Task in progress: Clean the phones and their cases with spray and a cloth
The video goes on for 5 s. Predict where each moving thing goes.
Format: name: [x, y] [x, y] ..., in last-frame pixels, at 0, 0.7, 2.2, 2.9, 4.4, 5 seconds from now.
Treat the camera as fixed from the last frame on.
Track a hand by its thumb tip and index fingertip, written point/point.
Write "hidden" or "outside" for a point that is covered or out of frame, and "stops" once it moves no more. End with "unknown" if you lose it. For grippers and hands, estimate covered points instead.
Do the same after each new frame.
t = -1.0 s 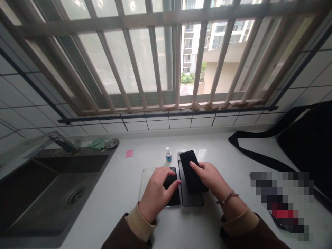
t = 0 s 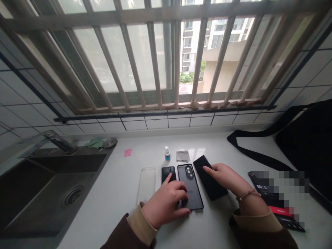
large black smartphone: [210, 177] [211, 182] [199, 175] stops
small spray bottle: [168, 154] [168, 154] [168, 154] [168, 154] [165, 156] [157, 180]
gray cleaning cloth: [183, 156] [183, 156] [183, 156] [180, 155] [149, 161] [158, 168]
left hand: [190, 216]/[189, 203] [191, 219]/[193, 198] [160, 169]/[154, 183] [163, 170]/[156, 184] [158, 165]/[155, 157] [166, 179]/[167, 181]
right hand: [203, 167]/[210, 179] [206, 175]/[216, 183] [196, 163]/[200, 172] [184, 152]/[184, 152] [165, 151]/[165, 151] [155, 176]/[160, 175]

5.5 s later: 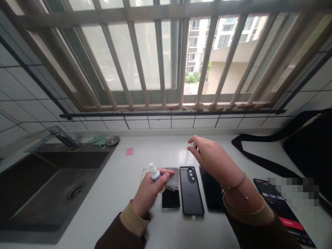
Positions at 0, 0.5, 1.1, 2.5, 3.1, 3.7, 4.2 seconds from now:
small spray bottle: [156, 175] [155, 174] [160, 174] [178, 164] hidden hidden [177, 179]
gray cleaning cloth: [171, 178] [171, 172] hidden [165, 171] [165, 169] [167, 168] [164, 167]
small clear bottle cap: [191, 145] [190, 156] [190, 159] stops
left hand: [170, 174]/[174, 175] [167, 172]/[172, 169] [164, 171]/[165, 166] [166, 169]/[165, 161] [170, 174]/[166, 157] [165, 172]/[157, 154] [152, 162]/[154, 153]
right hand: [190, 148]/[189, 145] [192, 159]/[189, 157] [158, 180]/[153, 166] [175, 162]/[169, 146] [175, 177]/[167, 162] [177, 176]/[171, 162] [176, 179]/[169, 164]

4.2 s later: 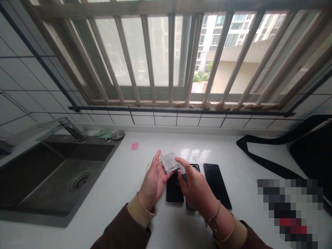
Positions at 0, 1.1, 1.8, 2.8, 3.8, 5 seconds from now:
clear phone case: [149, 173] [149, 173] [149, 173] [149, 173] [149, 173] [173, 178]
small spray bottle: [183, 174] [183, 173] [190, 167] [180, 152] stops
gray cleaning cloth: [170, 162] [167, 161] [167, 164] [164, 165] [189, 171] [184, 180]
left hand: [159, 156]/[160, 149] [155, 154]/[161, 149] [166, 160]/[163, 153] [164, 160]/[161, 156] [175, 168]/[172, 156] [168, 162]/[176, 168]
right hand: [181, 174]/[175, 159] [181, 173]/[175, 159] [183, 167]/[186, 159] [175, 157]/[178, 151] [193, 166]/[188, 168] [188, 171]/[183, 174]

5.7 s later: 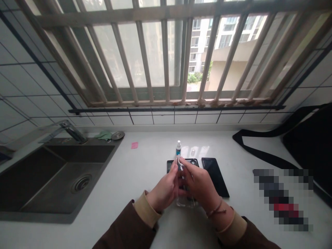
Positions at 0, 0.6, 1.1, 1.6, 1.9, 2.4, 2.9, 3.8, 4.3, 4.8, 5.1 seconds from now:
clear phone case: [184, 185] [182, 182] [168, 172] [170, 172] [179, 183] [169, 170] [173, 175] [169, 169] [177, 178] [170, 170] [180, 185]
gray cleaning cloth: [181, 165] [179, 166] [172, 185] [185, 166] [184, 158] [171, 184] [194, 156] [174, 180] [176, 162] [173, 184] [204, 153]
left hand: [177, 163]/[184, 158] [175, 162]/[187, 161] [161, 154]/[171, 157] [162, 155]/[166, 153] [175, 161]/[184, 161] [160, 155]/[166, 154] [165, 156]/[172, 156] [159, 155]/[167, 153] [170, 161]/[180, 160] [162, 156]/[171, 156] [181, 168]/[191, 176]
right hand: [186, 167]/[179, 158] [184, 171]/[174, 165] [175, 187]/[168, 185] [191, 160]/[185, 160] [190, 165]/[184, 157] [177, 185]/[167, 186] [199, 158]/[195, 153] [178, 177]/[172, 180] [180, 175]/[170, 167] [179, 186]/[171, 186] [210, 152]/[203, 150]

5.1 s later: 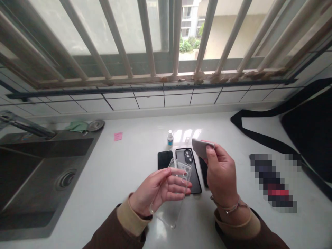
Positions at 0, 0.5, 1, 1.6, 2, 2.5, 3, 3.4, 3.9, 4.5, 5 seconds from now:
clear phone case: [172, 192] [170, 190] [161, 171] [141, 164] [135, 173] [155, 173] [168, 205] [168, 198] [142, 170] [130, 184] [155, 201]
gray cleaning cloth: [201, 148] [180, 161] [169, 163] [164, 174] [162, 182] [182, 161] [174, 167] [171, 165] [165, 178] [164, 182] [181, 156]
left hand: [172, 167]/[185, 175] [173, 166]/[180, 176] [155, 158]/[160, 160] [129, 153]/[138, 148] [115, 186]/[115, 157] [142, 155]/[145, 142] [180, 183]/[185, 183] [168, 166]/[173, 162] [130, 150]/[134, 153] [143, 186]/[119, 159] [165, 161]/[172, 157]
right hand: [208, 147]/[200, 144] [185, 160]/[177, 158] [176, 174]/[165, 163] [169, 175]/[160, 170] [163, 178]/[156, 175] [190, 160]/[182, 156] [182, 173]/[171, 164] [182, 175]/[169, 167] [171, 178]/[161, 174] [166, 177]/[164, 184] [186, 163]/[180, 154]

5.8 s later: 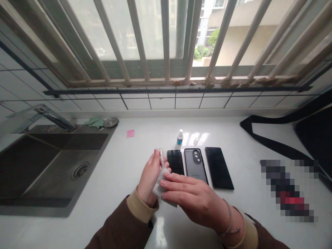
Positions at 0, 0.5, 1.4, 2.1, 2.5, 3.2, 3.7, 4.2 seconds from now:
clear phone case: [162, 173] [164, 164] [160, 163] [152, 159] [177, 191] [166, 180] [163, 177] [150, 169]
gray cleaning cloth: [162, 185] [181, 178] [198, 156] [178, 176] [192, 154] [172, 191] [198, 167] [193, 169]
left hand: [159, 147]/[163, 155] [148, 147]/[152, 149] [151, 148]/[156, 143] [142, 147]/[147, 147] [160, 149]/[185, 162] [147, 146]/[166, 150] [161, 151]/[171, 152] [155, 152]/[154, 152]
right hand: [176, 199]/[159, 197] [190, 177]/[181, 179] [204, 152]/[198, 148] [182, 169]/[181, 180] [197, 161]/[192, 151] [185, 210]/[165, 214] [208, 161]/[198, 163] [201, 162]/[193, 164]

